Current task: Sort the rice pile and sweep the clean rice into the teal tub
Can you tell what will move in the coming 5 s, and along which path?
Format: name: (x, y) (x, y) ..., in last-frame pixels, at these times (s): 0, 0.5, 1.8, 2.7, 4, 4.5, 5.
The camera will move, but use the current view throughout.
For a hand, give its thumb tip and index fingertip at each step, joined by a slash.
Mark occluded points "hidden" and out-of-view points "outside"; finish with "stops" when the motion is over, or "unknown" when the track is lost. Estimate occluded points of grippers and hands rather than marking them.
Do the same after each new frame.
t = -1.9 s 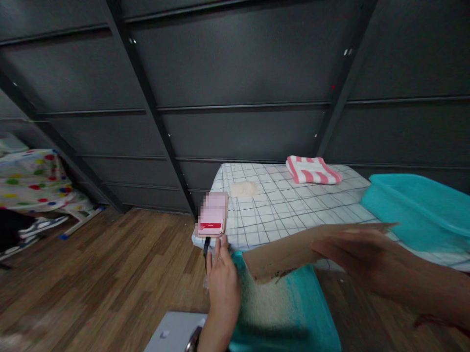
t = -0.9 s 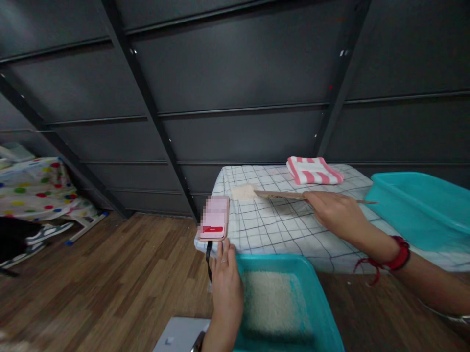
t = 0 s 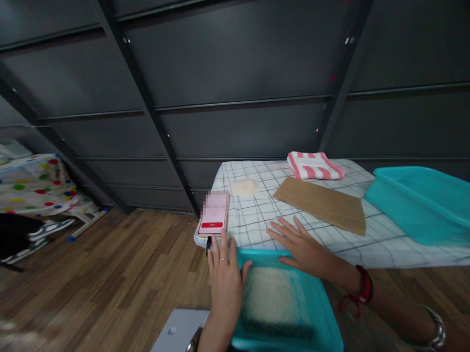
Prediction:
brown cardboard sheet: (321, 204) (321, 204) (321, 204) hidden (257, 164) (250, 169) (264, 173)
pile of white rice: (245, 187) (245, 187) (245, 187) (245, 187) (245, 187) (246, 189) (251, 197)
left hand: (240, 256)/(233, 238) (240, 264)/(251, 250) (222, 264)/(243, 239) (226, 259)/(242, 239) (223, 262)/(243, 239) (226, 259)/(243, 239) (227, 259)/(243, 239)

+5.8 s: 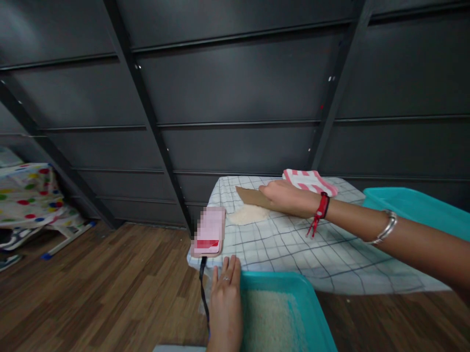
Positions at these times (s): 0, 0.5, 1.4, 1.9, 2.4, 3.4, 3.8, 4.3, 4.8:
brown cardboard sheet: (267, 200) (256, 195) (265, 203) (263, 203) (264, 202) (266, 200) (266, 191) (283, 192) (281, 208)
pile of white rice: (249, 214) (248, 216) (251, 223) (251, 223) (251, 224) (253, 225) stops
right hand: (266, 198)/(264, 197) (258, 193)/(251, 195) (276, 195)/(269, 202) (273, 196)/(265, 203) unknown

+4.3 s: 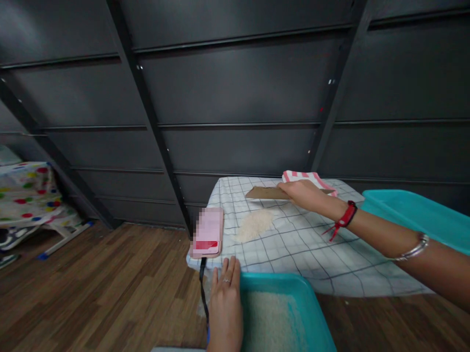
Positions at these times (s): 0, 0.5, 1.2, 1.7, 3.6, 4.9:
brown cardboard sheet: (283, 194) (281, 209) (290, 213) (296, 220) hidden (278, 200)
right hand: (290, 193)/(279, 192) (285, 204)/(278, 203) (298, 211)/(289, 210) (305, 216)/(298, 216) unknown

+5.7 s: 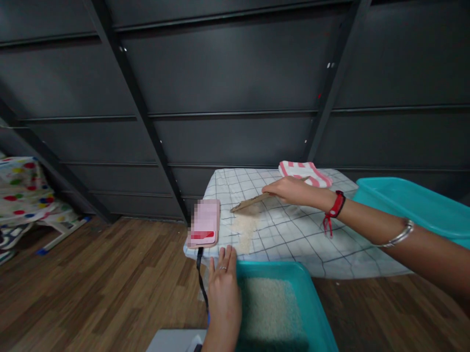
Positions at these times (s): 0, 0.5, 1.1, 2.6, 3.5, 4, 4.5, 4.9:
brown cardboard sheet: (269, 198) (277, 194) (280, 208) (317, 277) (271, 199) (265, 199) (263, 200) (273, 207)
pile of white rice: (245, 223) (246, 222) (248, 227) (240, 232) (240, 232) (240, 232) (241, 234) (243, 237)
right hand: (276, 192)/(269, 197) (282, 192)/(273, 194) (289, 207)/(280, 209) (357, 286)/(317, 281) (272, 197)/(264, 200) (266, 200)/(259, 204) (268, 200)/(258, 204) (283, 202)/(268, 208)

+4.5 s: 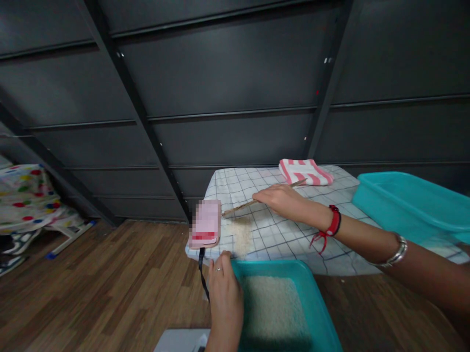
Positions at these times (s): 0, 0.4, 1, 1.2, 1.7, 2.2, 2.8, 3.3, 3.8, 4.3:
brown cardboard sheet: (262, 199) (272, 206) (267, 201) (275, 213) (299, 242) (325, 230) (315, 238) (307, 244) (312, 250) (313, 248)
pile of white rice: (241, 234) (243, 237) (245, 237) (243, 239) (236, 250) (233, 245) stops
right hand: (267, 199)/(257, 203) (282, 201)/(267, 207) (280, 198)/(266, 203) (286, 210)/(272, 214) (310, 243)/(294, 252) (345, 233)/(318, 238) unknown

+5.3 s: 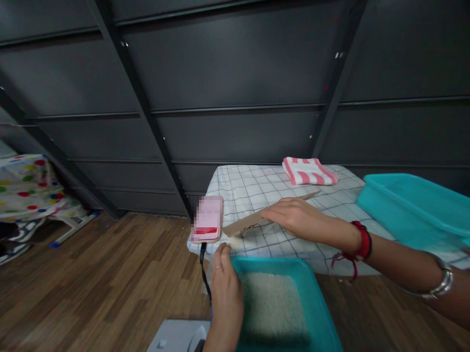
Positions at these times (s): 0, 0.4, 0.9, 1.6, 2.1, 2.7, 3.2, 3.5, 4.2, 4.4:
brown cardboard sheet: (268, 214) (269, 215) (272, 224) (275, 223) (277, 227) (287, 227) (317, 238) (314, 254) (307, 239) (315, 243)
left hand: (223, 270)/(230, 246) (221, 270)/(226, 249) (219, 271)/(223, 258) (217, 270)/(222, 249) (220, 270)/(220, 248) (220, 270)/(222, 250) (219, 269)/(224, 250) (219, 267)/(222, 244) (222, 270)/(233, 249) (222, 270)/(233, 248)
right hand: (274, 214)/(264, 219) (276, 216)/(263, 221) (284, 223)/(270, 231) (284, 218)/(272, 227) (287, 222)/(276, 231) (307, 218)/(288, 228) (341, 229)/(315, 243) (339, 251)/(309, 265) (314, 244)/(310, 262) (335, 225)/(317, 242)

